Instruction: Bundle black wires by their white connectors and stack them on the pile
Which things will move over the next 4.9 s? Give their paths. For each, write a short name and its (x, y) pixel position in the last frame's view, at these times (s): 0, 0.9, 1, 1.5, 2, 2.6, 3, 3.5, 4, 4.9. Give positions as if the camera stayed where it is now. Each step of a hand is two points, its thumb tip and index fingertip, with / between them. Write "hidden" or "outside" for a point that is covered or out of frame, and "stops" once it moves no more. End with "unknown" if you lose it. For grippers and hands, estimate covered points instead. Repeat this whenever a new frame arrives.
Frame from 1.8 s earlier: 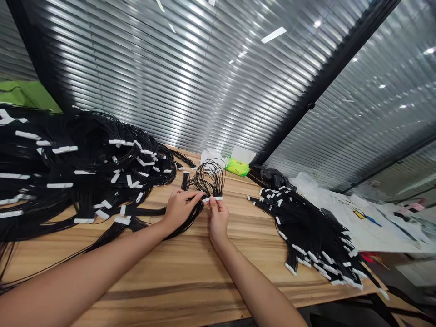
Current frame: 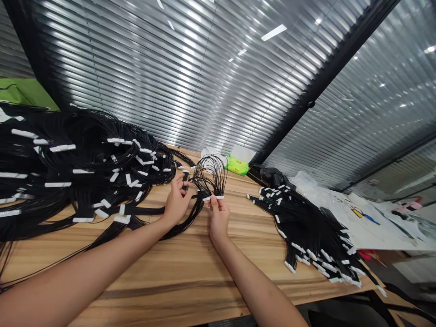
left hand: (190, 191)/(186, 175) (203, 196)/(204, 197) (202, 195)/(201, 196) (202, 194)/(205, 194) (203, 194)/(205, 193) (202, 194)/(202, 193) (199, 191)/(199, 189) (202, 193)/(203, 194) (201, 193)/(200, 196) (199, 190)/(199, 191)

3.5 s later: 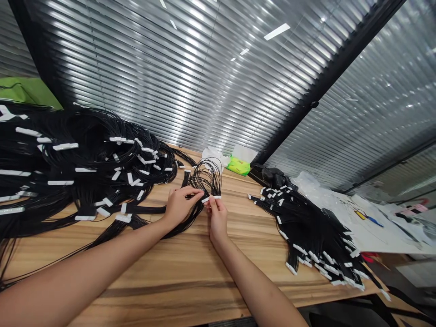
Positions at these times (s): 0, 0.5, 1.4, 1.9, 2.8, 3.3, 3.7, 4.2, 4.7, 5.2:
left hand: (204, 193)/(204, 193) (202, 193)/(201, 195) (200, 190)/(201, 191) (200, 191)/(200, 193) (180, 175)/(183, 180) (181, 178)/(183, 183) (189, 180)/(190, 185) (202, 195)/(204, 194) stops
right hand: (211, 195)/(207, 200) (209, 195)/(204, 201) (209, 195)/(204, 198) (210, 195)/(205, 200) (207, 198)/(202, 204) (220, 193)/(215, 194) (221, 194)/(216, 197) (220, 195)/(214, 199) (212, 196)/(208, 202) (209, 197)/(206, 206)

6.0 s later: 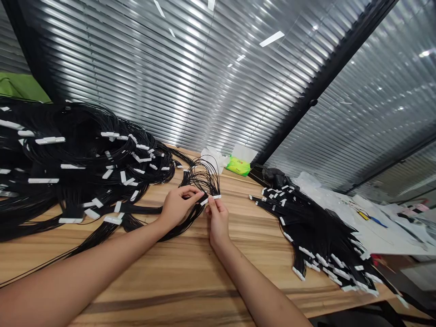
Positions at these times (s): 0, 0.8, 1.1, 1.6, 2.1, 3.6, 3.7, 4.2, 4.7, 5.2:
black wire bundle with white connectors: (206, 187) (204, 188) (207, 188) (213, 185) (214, 187) (215, 186) (216, 187) (210, 187) (206, 185) (205, 185)
left hand: (203, 193)/(201, 194) (202, 194)/(200, 195) (192, 184)/(191, 193) (184, 191)/(190, 184) (194, 200)/(208, 191) (211, 218)/(217, 218) (214, 230)/(221, 225) (205, 196)/(205, 195) (200, 196)/(199, 199) (199, 196)/(198, 199)
right hand: (210, 196)/(206, 200) (207, 197)/(203, 201) (212, 195)/(208, 201) (221, 193)/(217, 199) (220, 194)/(216, 200) (222, 193)/(219, 202) (222, 193)/(220, 202) (216, 194)/(211, 200) (210, 195)/(205, 196) (210, 193)/(204, 196)

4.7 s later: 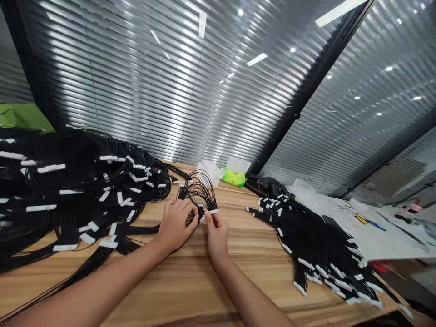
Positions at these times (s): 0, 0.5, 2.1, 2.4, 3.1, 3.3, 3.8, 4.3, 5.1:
left hand: (197, 213)/(196, 215) (197, 212)/(195, 216) (188, 203)/(185, 200) (188, 205)/(187, 198) (192, 208)/(194, 209) (188, 205)/(189, 207) (191, 204)/(185, 201) (191, 204)/(192, 204) (194, 207)/(199, 202)
right hand: (207, 211)/(202, 212) (206, 209)/(202, 212) (211, 209)/(206, 216) (212, 209)/(210, 218) (223, 205)/(221, 215) (222, 207)/(218, 211) (218, 208)/(215, 213) stops

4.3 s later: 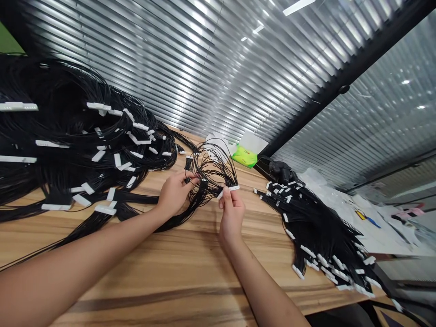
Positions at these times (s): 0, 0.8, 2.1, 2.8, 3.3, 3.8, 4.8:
black wire bundle with white connectors: (217, 179) (216, 179) (206, 181) (207, 183) (208, 184) (216, 180) (215, 181)
left hand: (198, 178)/(198, 178) (200, 182)/(206, 177) (195, 171)/(197, 170) (202, 174)/(204, 174) (204, 174)/(205, 175) (197, 177)/(197, 172) (191, 164)/(190, 174)
right hand: (227, 188)/(221, 195) (226, 185)/(220, 193) (216, 187)/(214, 199) (215, 188)/(211, 194) (218, 187)/(212, 188) (226, 186)/(220, 188) (225, 187)/(220, 187)

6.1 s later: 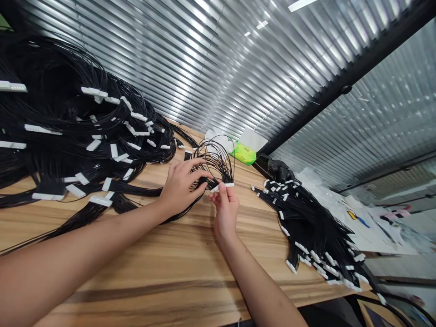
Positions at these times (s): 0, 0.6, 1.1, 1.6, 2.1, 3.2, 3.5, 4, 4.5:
left hand: (204, 181)/(210, 175) (209, 184)/(212, 181) (206, 179)/(206, 180) (207, 183)/(204, 182) (207, 185)/(207, 181) (205, 180)/(204, 181) (212, 199)/(215, 198) (209, 195)/(218, 192) (204, 176)/(201, 171)
right hand: (222, 182)/(216, 182) (218, 184)/(212, 182) (215, 184)/(209, 184) (217, 183)/(212, 183) (225, 181)/(218, 183) (217, 182)/(211, 182) (232, 179)/(228, 180) (230, 180)/(226, 179) (218, 183)/(212, 182)

